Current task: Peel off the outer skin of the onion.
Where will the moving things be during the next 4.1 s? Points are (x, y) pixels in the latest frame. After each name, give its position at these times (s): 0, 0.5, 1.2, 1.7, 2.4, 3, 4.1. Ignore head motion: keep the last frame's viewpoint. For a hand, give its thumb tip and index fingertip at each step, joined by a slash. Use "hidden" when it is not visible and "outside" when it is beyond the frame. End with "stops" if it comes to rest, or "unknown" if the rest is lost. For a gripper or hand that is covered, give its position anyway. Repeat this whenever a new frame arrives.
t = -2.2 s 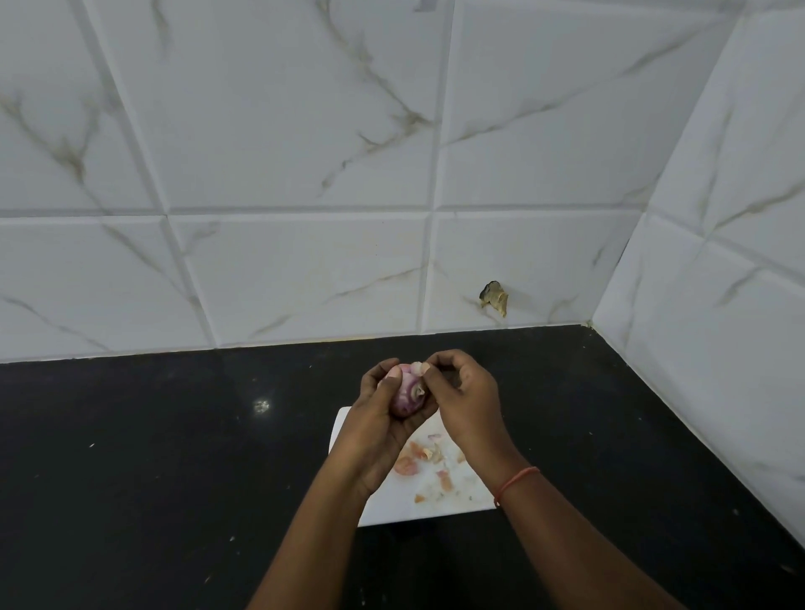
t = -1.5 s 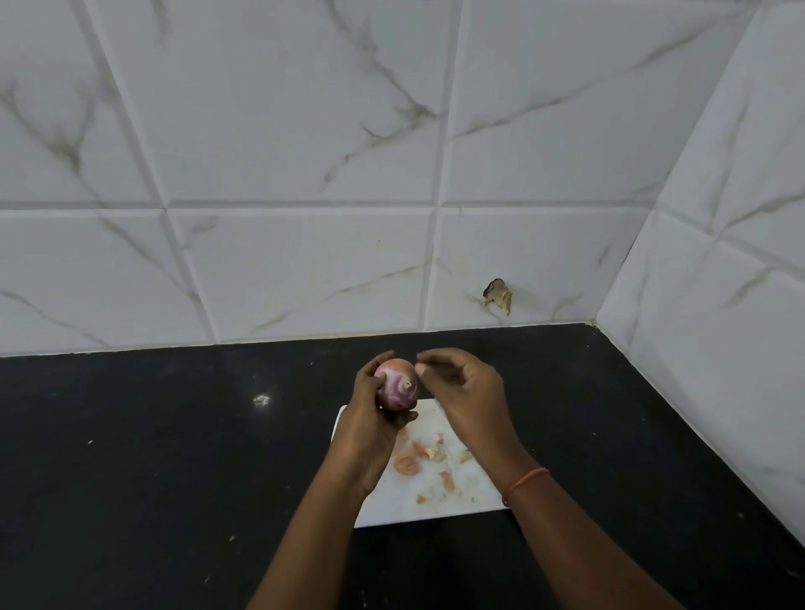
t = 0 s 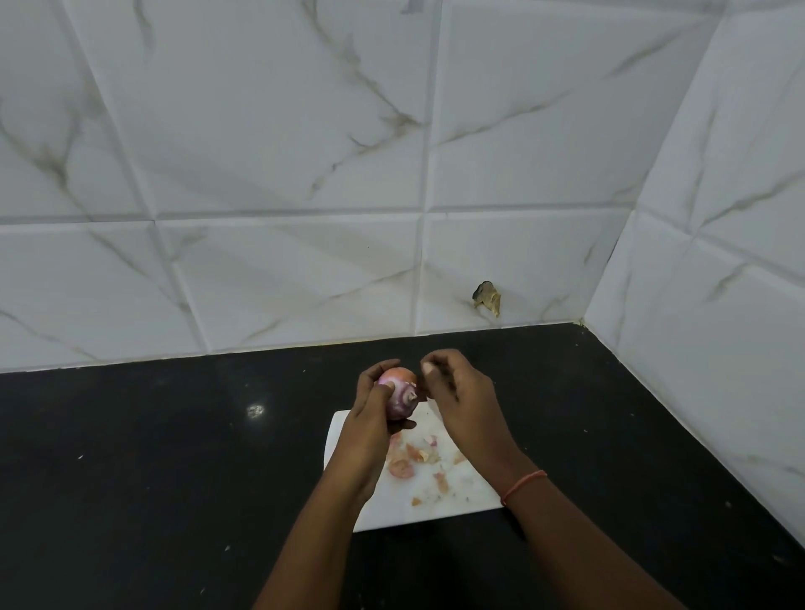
left hand: (386, 379)/(398, 361) (394, 380)/(399, 362) (389, 380)/(393, 359) (382, 368)/(419, 390) (386, 375)/(406, 370) (383, 377)/(397, 366) (390, 375)/(390, 364)
right hand: (426, 369)/(422, 364) (416, 376)/(415, 374) (429, 369)/(422, 368) (421, 365)/(418, 359) (449, 356)/(443, 354) (402, 378)/(401, 364) (439, 364)/(437, 347)

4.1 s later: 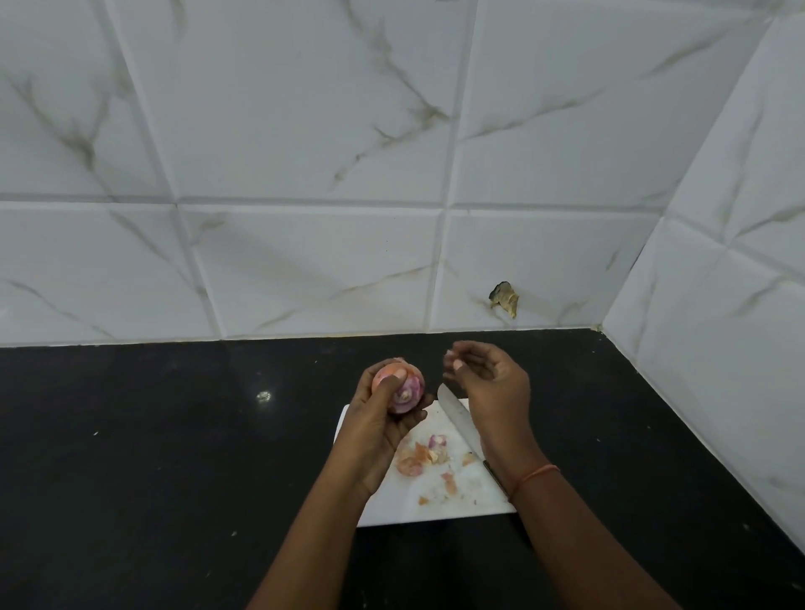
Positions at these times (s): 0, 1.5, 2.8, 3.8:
red onion: (399, 386) (411, 401) stops
left hand: (406, 372)/(405, 361) (404, 381)/(419, 378) (429, 408)/(417, 369) (398, 374)/(416, 392)
right hand: (455, 364)/(454, 347) (421, 384)/(412, 373) (422, 386)/(420, 373) (446, 380)/(440, 365)

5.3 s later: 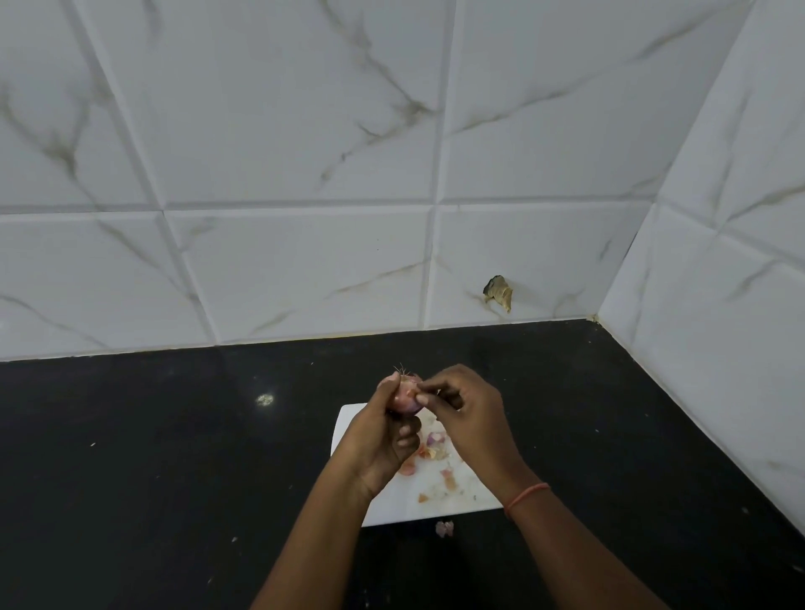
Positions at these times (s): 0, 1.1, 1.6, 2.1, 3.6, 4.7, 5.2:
left hand: (398, 377)/(421, 392) (401, 378)/(429, 394) (403, 382)/(422, 388) (398, 376)/(419, 379) (396, 364)/(426, 377) (411, 364)/(410, 386) (415, 371)/(403, 387)
right hand: (421, 395)/(422, 388) (447, 376)/(437, 377) (422, 383)/(421, 380) (432, 379)/(431, 351) (422, 394)/(421, 373) (428, 395)/(422, 381) (424, 394)/(423, 389)

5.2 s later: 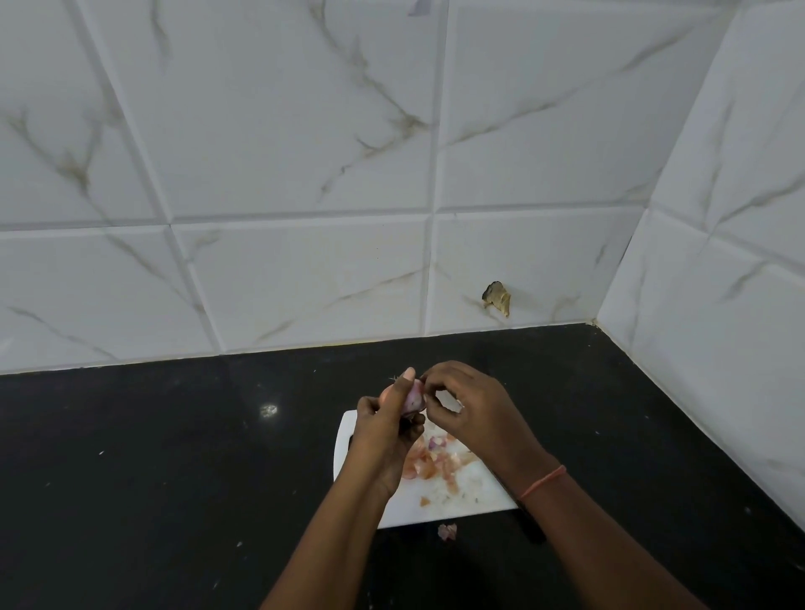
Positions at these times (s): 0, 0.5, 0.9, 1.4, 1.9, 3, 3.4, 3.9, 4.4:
red onion: (404, 396) (404, 389) (412, 394) (417, 381) (418, 374) (402, 378) (401, 378) (413, 390) (409, 389)
left hand: (414, 374)/(403, 391) (388, 366)/(430, 392) (399, 369)/(436, 388) (402, 354)/(441, 379) (403, 347)/(439, 379) (389, 351)/(420, 377) (385, 350)/(421, 376) (397, 362)/(434, 393) (389, 369)/(440, 390)
right hand: (423, 395)/(422, 391) (441, 387)/(431, 380) (421, 391)/(420, 376) (429, 375)/(431, 360) (436, 367)/(434, 352) (415, 375)/(421, 373) (408, 383)/(410, 361) (430, 376)/(429, 371) (451, 360)/(445, 359)

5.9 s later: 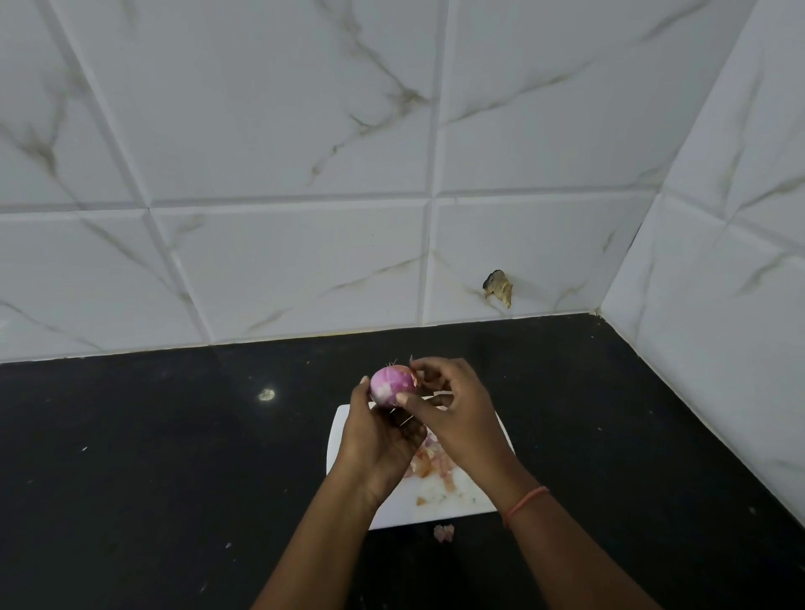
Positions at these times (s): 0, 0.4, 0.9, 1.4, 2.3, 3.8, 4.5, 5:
left hand: (374, 376)/(419, 383) (379, 368)/(419, 386) (381, 381)/(420, 391) (364, 373)/(412, 386) (387, 374)/(412, 378) (388, 369)/(391, 373) stops
right hand: (398, 394)/(410, 363) (414, 388)/(414, 379) (445, 368)/(442, 363) (420, 376)/(422, 362) (410, 389)/(409, 364) (407, 394)/(410, 379) (415, 389)/(414, 378) (417, 390)/(415, 374)

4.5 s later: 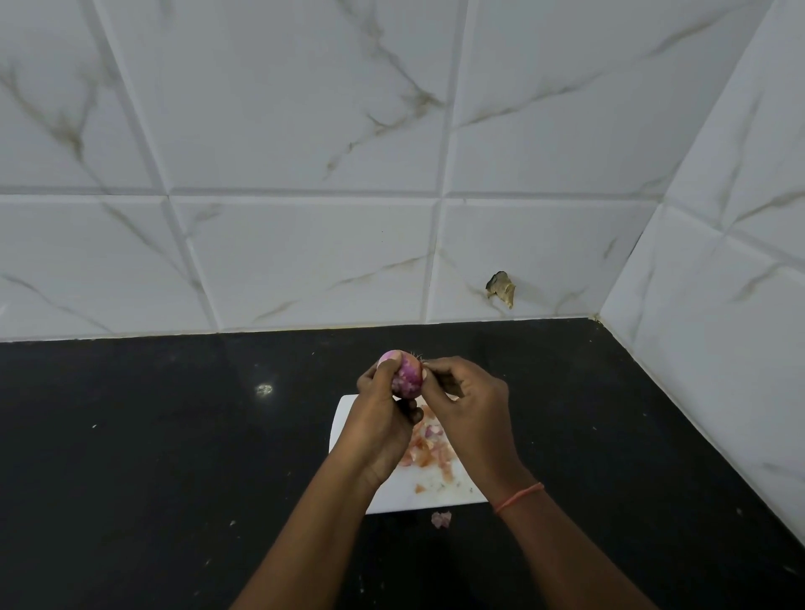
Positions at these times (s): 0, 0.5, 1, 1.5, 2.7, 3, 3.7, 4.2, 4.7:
left hand: (396, 358)/(396, 361) (397, 359)/(394, 359) (398, 358)/(390, 354) (406, 361)/(397, 359) (389, 354)/(403, 357) (394, 355)/(394, 353) (402, 359)/(394, 359) (392, 356)/(398, 359) (390, 354)/(412, 367)
right hand: (421, 376)/(420, 365) (423, 377)/(421, 362) (411, 378)/(412, 370) (414, 382)/(423, 378) (436, 361)/(428, 361) (423, 369)/(421, 358) (416, 375)/(421, 373) (438, 356)/(429, 359) (428, 366)/(426, 362)

